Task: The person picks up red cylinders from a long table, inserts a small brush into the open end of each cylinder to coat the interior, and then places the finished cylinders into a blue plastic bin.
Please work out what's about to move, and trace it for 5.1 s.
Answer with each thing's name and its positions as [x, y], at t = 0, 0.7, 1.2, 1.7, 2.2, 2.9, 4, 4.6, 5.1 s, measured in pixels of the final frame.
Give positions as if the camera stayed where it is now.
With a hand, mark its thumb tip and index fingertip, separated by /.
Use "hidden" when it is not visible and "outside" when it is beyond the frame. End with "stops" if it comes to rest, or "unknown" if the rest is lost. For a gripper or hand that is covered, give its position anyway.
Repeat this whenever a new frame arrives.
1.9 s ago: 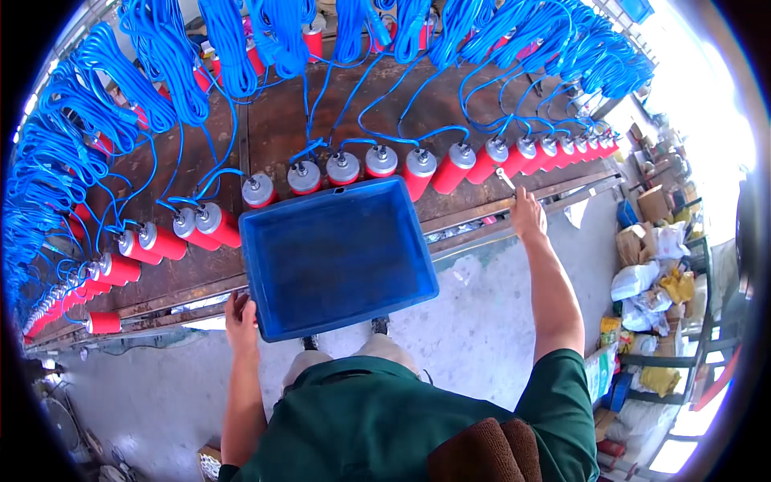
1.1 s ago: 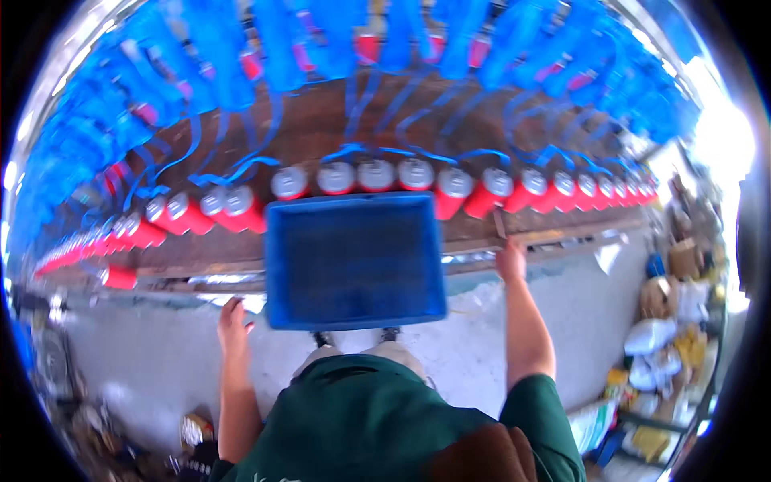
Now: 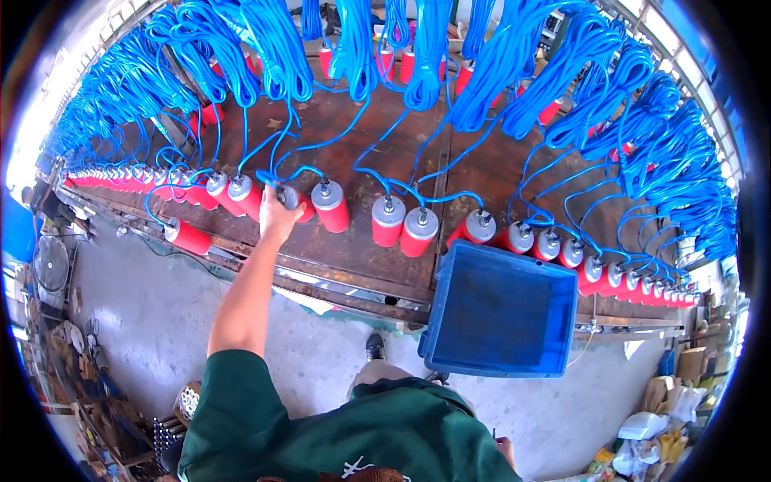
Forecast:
red cylinder with grey cap and blue cable: [294, 204] [428, 328] [465, 319] [476, 323] [476, 323] [488, 327] [480, 325] [477, 324] [472, 322]
thin metal rod tool with cross handle: [495, 436] [551, 388] [514, 348] [490, 311] [494, 307] [492, 309] [491, 307] [496, 309] [486, 302]
left hand: [306, 206]/[279, 181] [345, 297]/[336, 279] [380, 277]/[386, 281] [387, 277]/[399, 281] [389, 278]/[400, 281] [397, 278]/[407, 283] [392, 281]/[400, 281] stops
right hand: [492, 440]/[495, 443] [551, 394]/[554, 386] [526, 356]/[518, 349] [503, 322]/[500, 312] [507, 305]/[507, 298] [514, 310]/[503, 316] [511, 301]/[499, 325] [500, 324]/[502, 299] [503, 287]/[485, 294]

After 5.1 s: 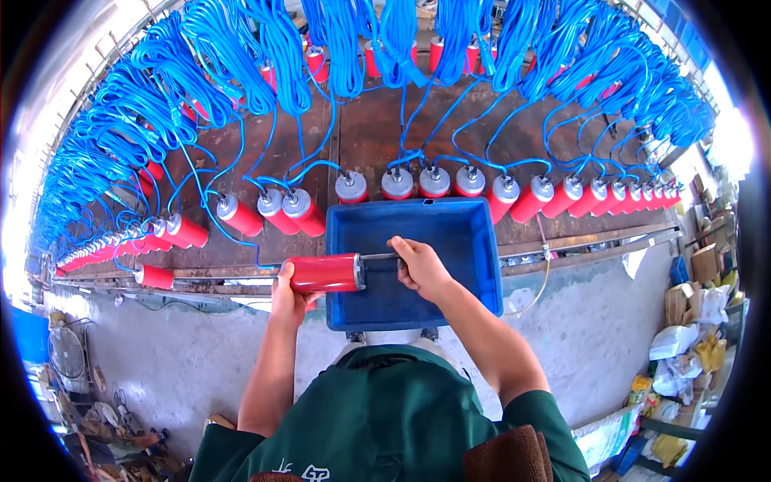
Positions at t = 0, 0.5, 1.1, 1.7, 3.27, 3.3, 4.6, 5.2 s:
red cylinder with grey cap and blue cable: [324, 274] [326, 273] [325, 274] [324, 272] [324, 272] [325, 272] [328, 272] [394, 265]
thin metal rod tool with cross handle: [385, 257] [387, 258] [390, 259] [388, 257] [387, 257] [389, 258] [392, 253] [436, 261]
air hose with metal nozzle: [546, 251] [546, 251] [546, 251] [546, 251] [491, 308] [483, 306] [431, 302] [558, 273]
left hand: [287, 260]/[304, 261] [288, 259]/[304, 261] [289, 260]/[303, 259] [287, 259]/[304, 258] [283, 260]/[299, 260] [285, 260]/[300, 259] [292, 260]/[307, 260] [374, 255]/[355, 243]
right hand: [394, 237]/[386, 250] [396, 245]/[392, 250] [393, 263]/[401, 245] [396, 263]/[392, 253] [488, 249]/[483, 244] [472, 248]/[466, 248] [425, 244]/[417, 245] [558, 243]/[555, 240]

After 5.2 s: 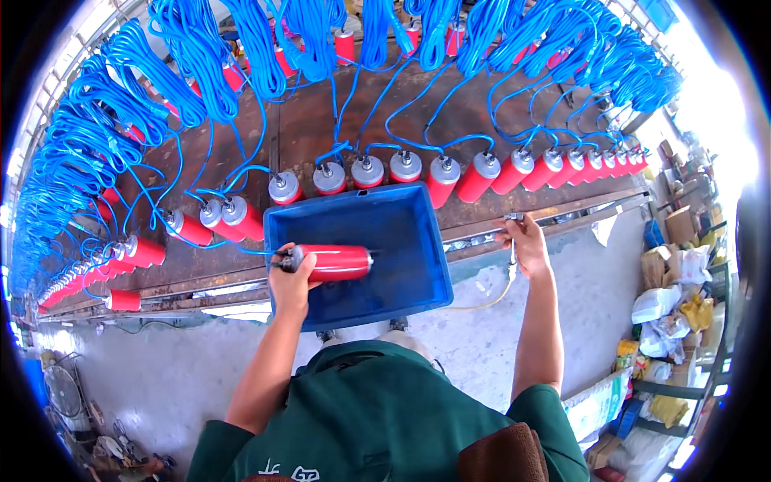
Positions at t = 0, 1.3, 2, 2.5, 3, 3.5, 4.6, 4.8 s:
thin metal rod tool with cross handle: [377, 252] [392, 234] stops
air hose with metal nozzle: [513, 249] [489, 220] [491, 233] stops
left hand: [313, 254]/[295, 244] [343, 288]/[334, 271] [328, 295]/[325, 287] stops
right hand: [509, 219]/[506, 215] [484, 219]/[485, 215] [436, 266]/[438, 250] stops

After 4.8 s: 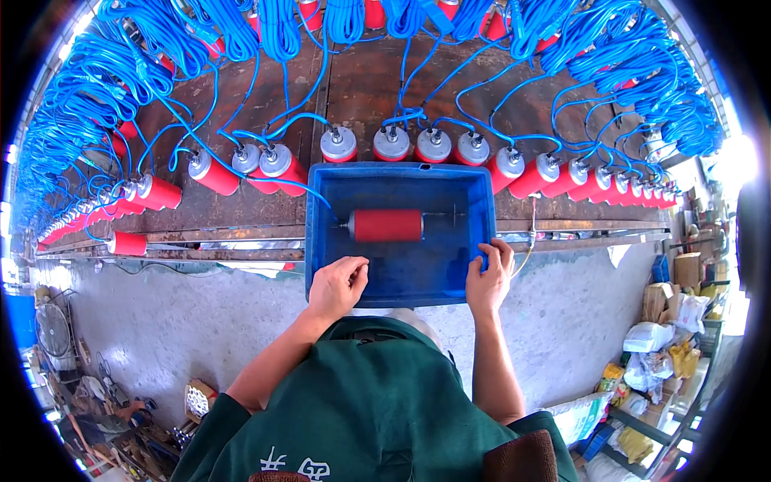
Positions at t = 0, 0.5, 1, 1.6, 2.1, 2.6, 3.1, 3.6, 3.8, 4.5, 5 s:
red cylinder with grey cap and blue cable: [387, 225] [387, 225] [389, 225] [376, 221] [337, 235] [318, 246] stops
thin metal rod tool with cross handle: [443, 214] [443, 214] [437, 215] [431, 225] [401, 228] [387, 227] [376, 227] [372, 226] [375, 229] [367, 227] [367, 230]
left hand: [366, 266]/[366, 262] [370, 257]/[370, 240] [381, 243]/[397, 203] [354, 240]/[392, 198] [321, 258]/[364, 211] [311, 263]/[340, 216] stops
right hand: [480, 259]/[483, 247] [479, 258]/[481, 248] [473, 258]/[476, 247] [470, 255]/[473, 244] [411, 243]/[417, 230] [392, 241]/[404, 235] [394, 237]/[385, 224] [394, 235]/[402, 228] [389, 240]/[384, 224] [374, 244]/[375, 227] [366, 235]/[375, 230]

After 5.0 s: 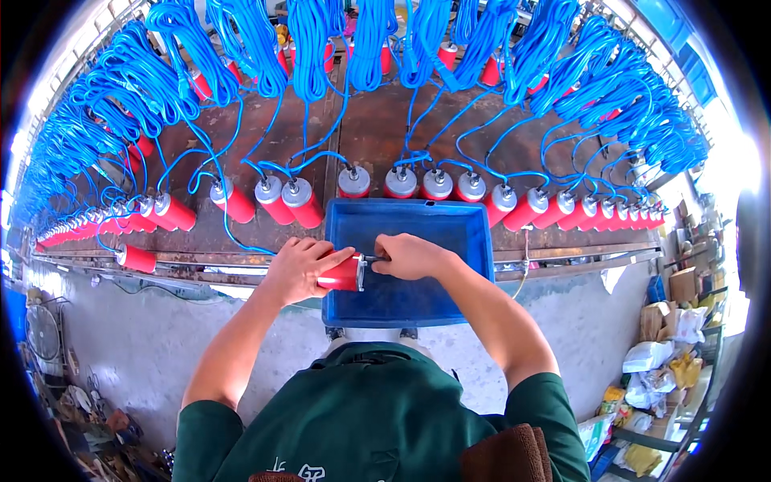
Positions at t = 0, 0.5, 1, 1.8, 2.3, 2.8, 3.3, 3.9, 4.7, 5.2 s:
red cylinder with grey cap and blue cable: [330, 269] [332, 272] [331, 271] [326, 268] [209, 251] [207, 213] [210, 212] [201, 213] stops
red cylinder with grey cap and blue cable: [233, 200] [233, 200] [233, 200] [233, 200] [233, 200] [233, 200] [233, 200] [232, 199] [236, 210] [286, 258]
thin metal rod tool with cross handle: [378, 259] [377, 259] [389, 253] [373, 277] [424, 269] [418, 280] [416, 284] [407, 287] [438, 308] [410, 290]
right hand: [378, 263]/[385, 259] [378, 273]/[384, 267] [381, 263]/[390, 249] [349, 297]/[362, 256] [401, 273]/[412, 253] [399, 277]/[410, 261] [397, 281]/[410, 268] [409, 297]/[409, 291] [440, 316]/[443, 312] [416, 299]/[413, 295]

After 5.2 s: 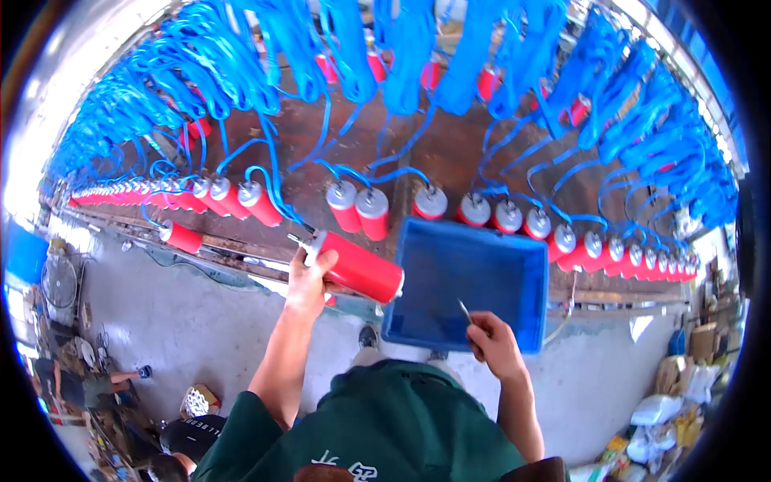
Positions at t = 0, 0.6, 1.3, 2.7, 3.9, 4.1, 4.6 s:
red cylinder with grey cap and blue cable: [355, 268] [380, 283] [380, 283] [379, 282] [391, 281] stops
thin metal rod tool with cross handle: [467, 316] [464, 315] [445, 282] [445, 278] [454, 280] stops
left hand: [333, 250]/[321, 234] [342, 262]/[356, 266] [342, 262]/[358, 265] [346, 262]/[360, 269] [365, 262]/[364, 266] stops
right hand: [472, 325]/[469, 321] [471, 327]/[470, 315] [457, 294]/[450, 280] [472, 271]/[464, 296] [477, 273]/[468, 271] [474, 280]/[470, 272] [473, 265]/[470, 282]

